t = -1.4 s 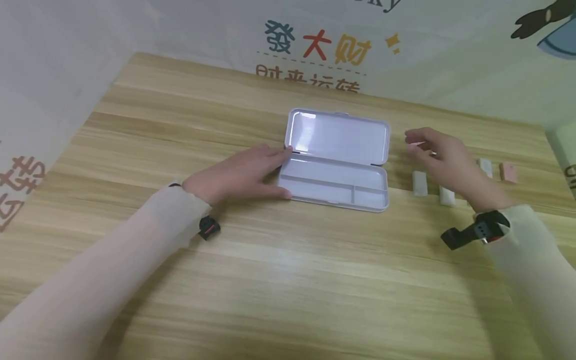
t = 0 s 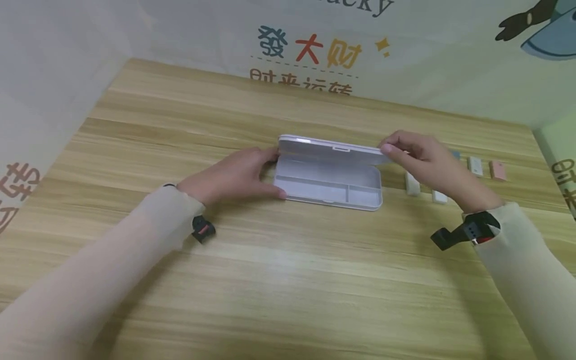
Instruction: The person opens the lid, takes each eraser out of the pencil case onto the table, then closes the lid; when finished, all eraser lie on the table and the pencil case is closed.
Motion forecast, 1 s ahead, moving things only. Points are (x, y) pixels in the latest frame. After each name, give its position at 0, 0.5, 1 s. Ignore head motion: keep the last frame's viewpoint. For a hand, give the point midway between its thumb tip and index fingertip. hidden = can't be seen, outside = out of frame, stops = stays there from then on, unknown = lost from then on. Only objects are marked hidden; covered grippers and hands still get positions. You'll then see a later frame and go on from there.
right hand: (367, 153) (350, 186) unknown

